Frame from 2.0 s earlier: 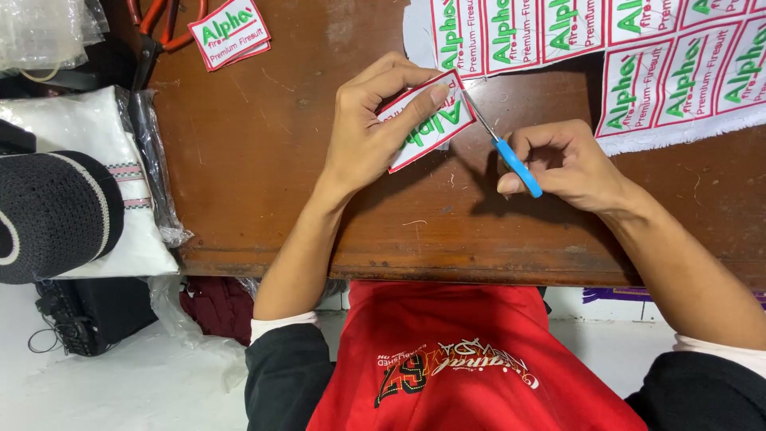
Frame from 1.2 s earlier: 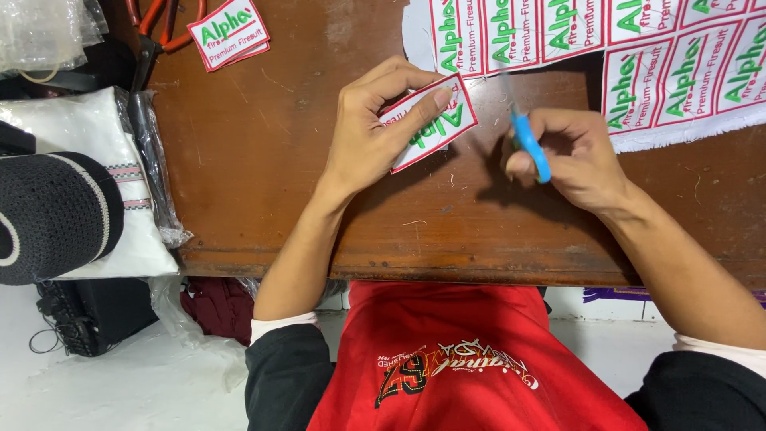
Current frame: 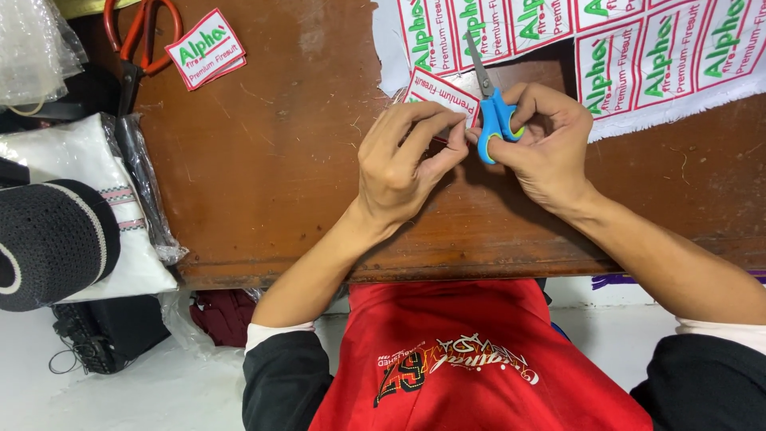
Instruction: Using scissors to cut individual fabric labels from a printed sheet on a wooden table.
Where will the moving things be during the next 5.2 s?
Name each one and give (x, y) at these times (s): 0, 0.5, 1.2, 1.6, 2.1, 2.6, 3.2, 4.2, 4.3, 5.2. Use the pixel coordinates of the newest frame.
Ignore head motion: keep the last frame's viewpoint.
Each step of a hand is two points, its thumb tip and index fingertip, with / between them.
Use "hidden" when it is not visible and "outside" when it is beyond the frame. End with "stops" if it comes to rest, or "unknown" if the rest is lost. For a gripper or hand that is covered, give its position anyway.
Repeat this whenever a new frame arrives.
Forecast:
blue-handled scissors: (492, 102) (525, 84) (479, 149) (476, 147) (474, 144) (471, 147) (475, 144) (473, 141) stops
cut-out Alpha fabric label: (439, 107) (451, 94) (379, 74) (378, 79) (382, 84) (384, 82) (382, 82) (378, 77) stops
left hand: (462, 122)/(459, 118) (467, 127)/(395, 50) (408, 94)/(343, 39) (409, 98)/(350, 45) (409, 101)/(358, 53) (409, 98)/(357, 52) (407, 98)/(355, 52) (406, 95)/(351, 56) (406, 95)/(353, 55) (402, 93)/(346, 51)
right hand: (481, 140)/(517, 136) (491, 121)/(539, 125) (483, 197)/(490, 189) (484, 191)/(493, 191) (485, 185)/(491, 189) (485, 185)/(489, 193) (487, 184)/(493, 190) (483, 182)/(481, 181) stops

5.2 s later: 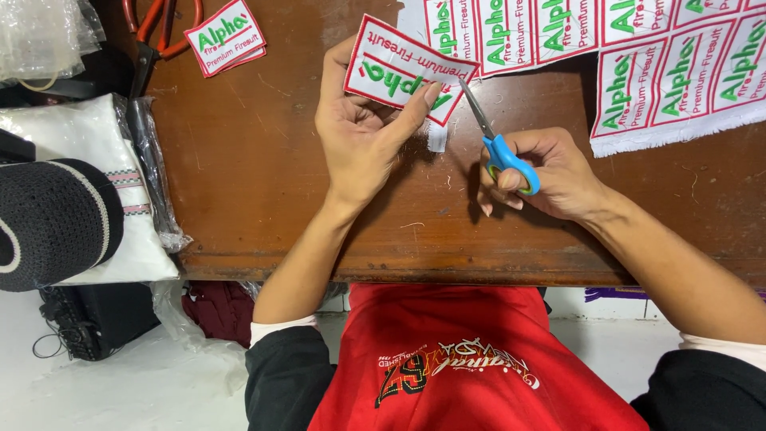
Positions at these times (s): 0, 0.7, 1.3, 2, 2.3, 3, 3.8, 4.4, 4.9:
blue-handled scissors: (494, 142) (526, 110) (535, 96) (541, 101) (531, 108) (536, 105) (496, 146) (494, 152) (548, 87)
cut-out Alpha fabric label: (408, 72) (427, 82) (462, 100) (471, 114) (467, 119) (465, 131) (441, 107) (437, 104) (479, 129)
left hand: (435, 92)/(382, 46) (455, 102)/(382, 18) (485, 128)/(486, 101) (497, 124)/(496, 110) (494, 123)/(496, 118) (484, 132)/(485, 122) (449, 97)/(447, 85) (446, 92)/(443, 82) (480, 124)/(481, 110)
right hand: (501, 184)/(496, 185) (503, 152)/(527, 153) (501, 136)/(550, 136) (513, 128)/(562, 142) (515, 142)/(554, 148) (510, 135)/(555, 144) (501, 183)/(509, 195) (499, 193)/(507, 198) (512, 122)/(562, 139)

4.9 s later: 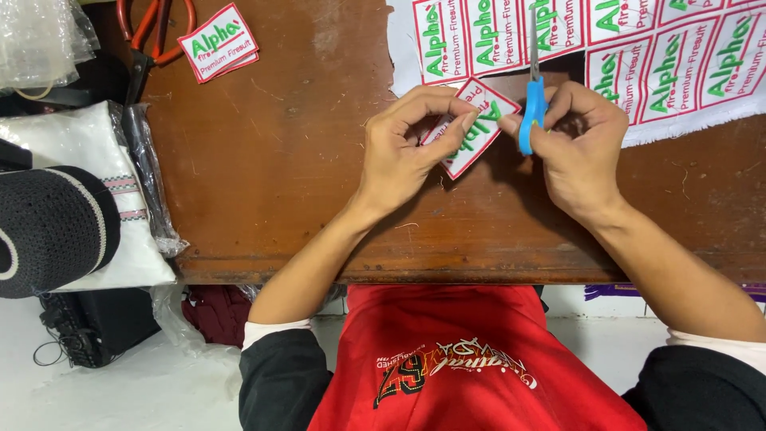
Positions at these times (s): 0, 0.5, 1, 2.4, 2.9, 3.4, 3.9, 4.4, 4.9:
blue-handled scissors: (535, 86) (544, 80) (531, 94) (525, 99) (532, 94) (539, 87) (483, 148) (485, 144) (486, 142)
cut-out Alpha fabric label: (468, 128) (478, 119) (460, 141) (460, 123) (462, 125) (454, 122) (431, 104) stops
left hand: (468, 124)/(470, 109) (413, 107)/(417, 77) (467, 125)/(458, 94) (483, 127)/(481, 114) (481, 125)/(476, 120) (467, 120)/(465, 112) (435, 97)/(430, 84) stops
right hand: (502, 121)/(551, 137) (510, 116)/(556, 131) (497, 129)/(544, 145) (510, 141)/(545, 149) (511, 131)/(548, 144) (502, 125)/(544, 136) (485, 188)/(496, 197) (491, 182)/(491, 191) (491, 179)/(502, 190)

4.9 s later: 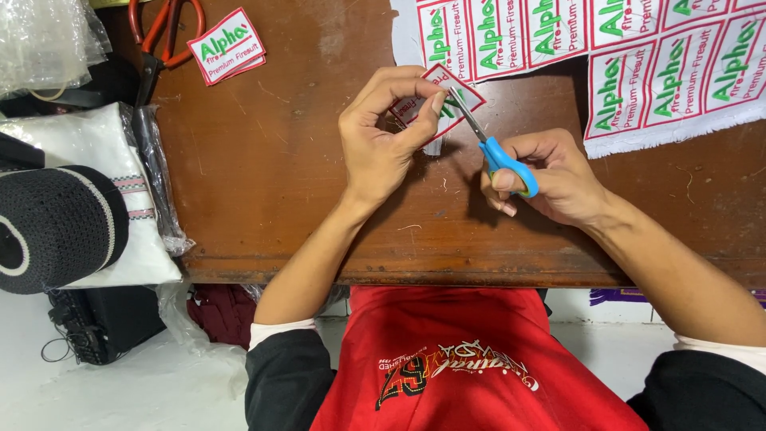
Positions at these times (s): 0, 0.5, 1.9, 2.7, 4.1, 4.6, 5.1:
blue-handled scissors: (490, 145) (524, 111) (551, 83) (549, 89) (491, 154) (488, 151) (481, 153)
cut-out Alpha fabric label: (436, 107) (449, 110) (478, 126) (473, 121) (418, 107) (418, 105) (417, 98)
left hand: (439, 99)/(436, 90) (451, 106)/(449, 96) (451, 123)/(462, 92) (480, 146)/(452, 62) (438, 111)/(404, 58) (437, 111)/(406, 64) (435, 107)/(408, 56)
right hand: (494, 182)/(505, 192) (497, 151)/(531, 162) (513, 116)/(562, 138) (510, 126)/(556, 141) (501, 191)/(495, 199) (495, 188)/(505, 196) (487, 191)/(489, 190)

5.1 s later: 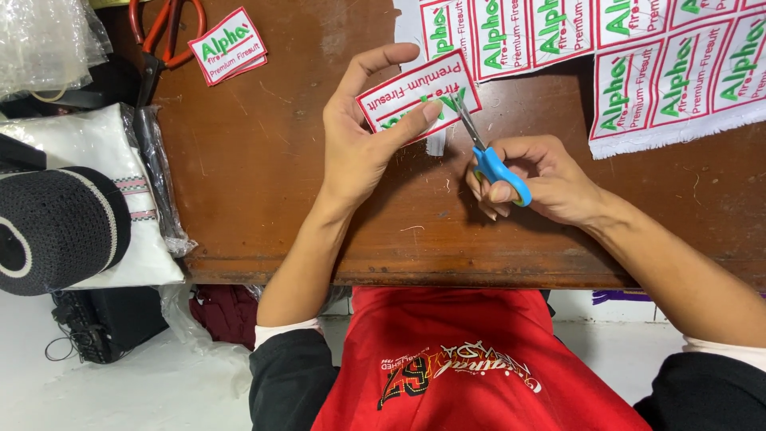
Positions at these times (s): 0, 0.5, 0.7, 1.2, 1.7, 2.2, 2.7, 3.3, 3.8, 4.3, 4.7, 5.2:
blue-handled scissors: (485, 154) (484, 151) (486, 155) (542, 96) (544, 100) (541, 100) (542, 99) (543, 97) (539, 98) (553, 88) (513, 150) (497, 164)
cut-out Alpha fabric label: (420, 99) (424, 100) (424, 101) (444, 114) (474, 122) (470, 120) (473, 134) (475, 135) (471, 139) (476, 137) (440, 112) (426, 108)
left hand: (438, 109)/(411, 57) (441, 111)/(418, 62) (440, 110)/(415, 61) (457, 130)/(441, 83) (493, 132)/(492, 121) (487, 130)/(481, 124) (481, 141)/(479, 132) (487, 143)/(491, 127) (480, 142)/(482, 132) (484, 145)/(484, 122) (446, 121)/(450, 94) (434, 116)/(435, 95)
right hand: (491, 194)/(492, 192) (493, 194)/(483, 193) (490, 196)/(499, 196) (511, 136)/(545, 147) (510, 135)/(555, 148) (505, 133)/(552, 151) (507, 132)/(555, 148) (514, 132)/(557, 146) (510, 132)/(552, 148) (517, 122)/(563, 141) (520, 205)/(510, 202) (515, 201)/(508, 211)

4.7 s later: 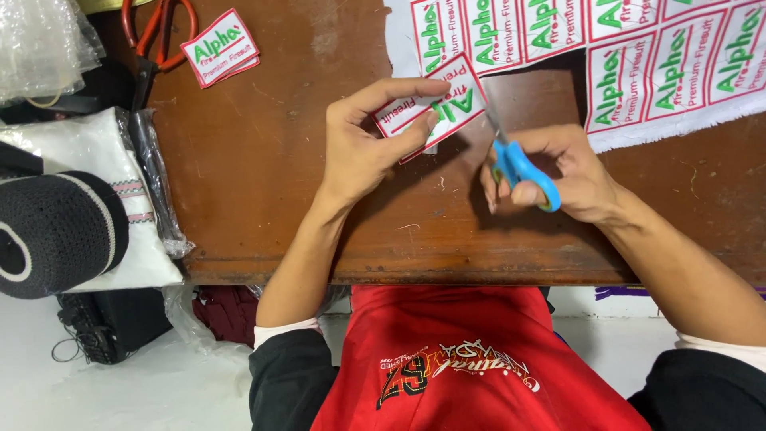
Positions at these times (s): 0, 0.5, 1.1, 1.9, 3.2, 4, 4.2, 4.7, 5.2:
blue-handled scissors: (505, 146) (490, 160) (489, 157) (478, 187) (489, 165) (482, 176) (480, 179) (469, 185) (470, 179)
cut-out Alpha fabric label: (431, 109) (416, 105) (416, 106) (419, 104) (418, 101) (422, 101) (423, 105) (422, 115) (419, 111)
left hand: (437, 118)/(440, 91) (424, 112)/(425, 92) (424, 117)/(427, 95) (426, 116)/(427, 85) (425, 113)/(423, 85) (428, 116)/(427, 83) (428, 121)/(427, 85) stops
right hand: (512, 201)/(503, 198) (508, 197)/(502, 207) (506, 194)/(506, 204) (489, 235)/(509, 215) (503, 200)/(506, 214) (495, 222)/(510, 213) (491, 225)/(512, 211) (470, 235)/(507, 208) (468, 229)/(506, 203)

